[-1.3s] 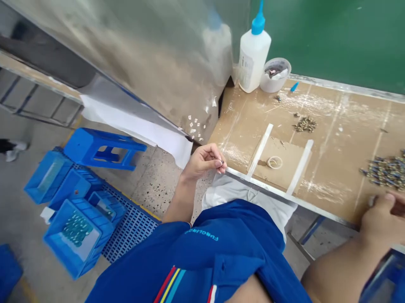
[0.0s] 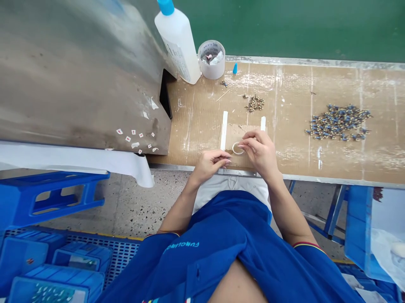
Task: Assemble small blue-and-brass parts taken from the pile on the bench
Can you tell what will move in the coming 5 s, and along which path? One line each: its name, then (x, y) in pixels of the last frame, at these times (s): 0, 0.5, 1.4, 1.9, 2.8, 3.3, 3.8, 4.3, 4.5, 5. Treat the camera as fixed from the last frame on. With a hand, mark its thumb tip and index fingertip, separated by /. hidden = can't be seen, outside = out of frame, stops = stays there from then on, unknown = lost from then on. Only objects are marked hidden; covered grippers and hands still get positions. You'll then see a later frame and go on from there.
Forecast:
short wooden glue pick: (238, 146) (240, 149) (234, 156) (238, 148) stops
small brass fitting: hidden hidden hidden hidden (249, 112) (260, 122) (239, 161) (234, 162) stops
left hand: (231, 162)/(232, 160) (232, 161)/(232, 162) (233, 161)/(232, 162) (232, 161)/(231, 162) (228, 161)/(228, 162) (229, 162)/(227, 162) (230, 162)/(230, 163) (230, 162)/(231, 163) (231, 163)/(231, 165) (229, 163)/(228, 168)
right hand: (240, 144)/(240, 146) (244, 147)/(242, 151) (236, 153)/(235, 158) (248, 143)/(246, 147) (251, 115)/(249, 115) (261, 124)/(260, 124) (237, 161)/(240, 161) (233, 164)/(235, 163) (232, 163)/(235, 165) (230, 164)/(234, 170)

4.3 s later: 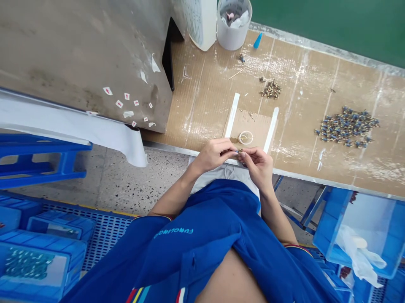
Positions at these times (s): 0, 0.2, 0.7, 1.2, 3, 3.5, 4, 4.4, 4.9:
small blue bead: hidden hidden hidden hidden hidden hidden hidden (193, 160) (231, 153)
right hand: (241, 154)/(240, 154) (240, 153)/(239, 155) (236, 154)/(237, 160) (240, 152)/(237, 154) (348, 144)/(349, 138) (353, 144)/(347, 140) (347, 144)/(347, 141) (341, 149)/(348, 143) (293, 138)/(292, 136)

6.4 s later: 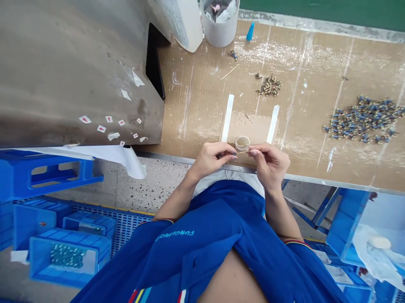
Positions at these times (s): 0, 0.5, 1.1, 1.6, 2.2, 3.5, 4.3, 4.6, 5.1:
short wooden glue pick: (244, 151) (241, 153) (240, 153) (245, 143) stops
small brass fitting: hidden hidden hidden hidden (271, 95) (265, 151) (252, 160) (250, 159) (247, 160)
right hand: (250, 149)/(246, 150) (245, 153)/(242, 153) (244, 152)/(242, 154) (249, 144)/(245, 144) (272, 99)/(271, 94) (265, 153)/(265, 149) (253, 160)/(248, 156) (252, 161)/(247, 155) (247, 161)/(245, 158)

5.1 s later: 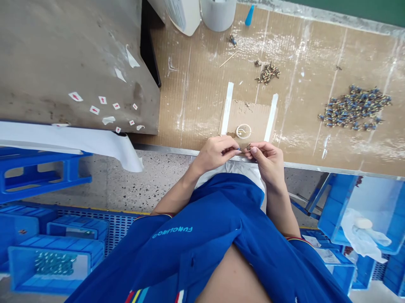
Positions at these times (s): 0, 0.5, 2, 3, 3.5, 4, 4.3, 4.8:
small brass fitting: (249, 148) (243, 149) (242, 150) (239, 152) (242, 149) (242, 149) (241, 150) (240, 152)
right hand: (250, 147)/(246, 146) (244, 148)/(242, 148) (243, 152)/(239, 151) (241, 152)/(240, 157) (243, 149)/(239, 152) (243, 149)/(240, 153) (243, 150)/(239, 154) (241, 150)/(240, 156)

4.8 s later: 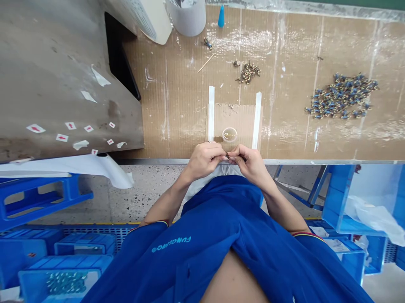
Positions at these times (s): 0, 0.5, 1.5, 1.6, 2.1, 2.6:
small blue bead: (226, 157) (224, 163) (228, 167) (227, 166) (227, 166) (228, 170)
small brass fitting: (228, 157) (226, 160) (232, 165) (231, 165) (231, 163) (230, 168)
left hand: (225, 154)/(222, 162) (230, 164)/(220, 171) (224, 163)/(222, 178) (225, 163)/(222, 177) (228, 161)/(221, 177) (230, 172)/(222, 182)
right hand: (230, 154)/(229, 160) (237, 157)/(228, 148) (232, 169)/(224, 163) (231, 169)/(223, 163) (232, 167)/(225, 161) (230, 170)/(226, 163)

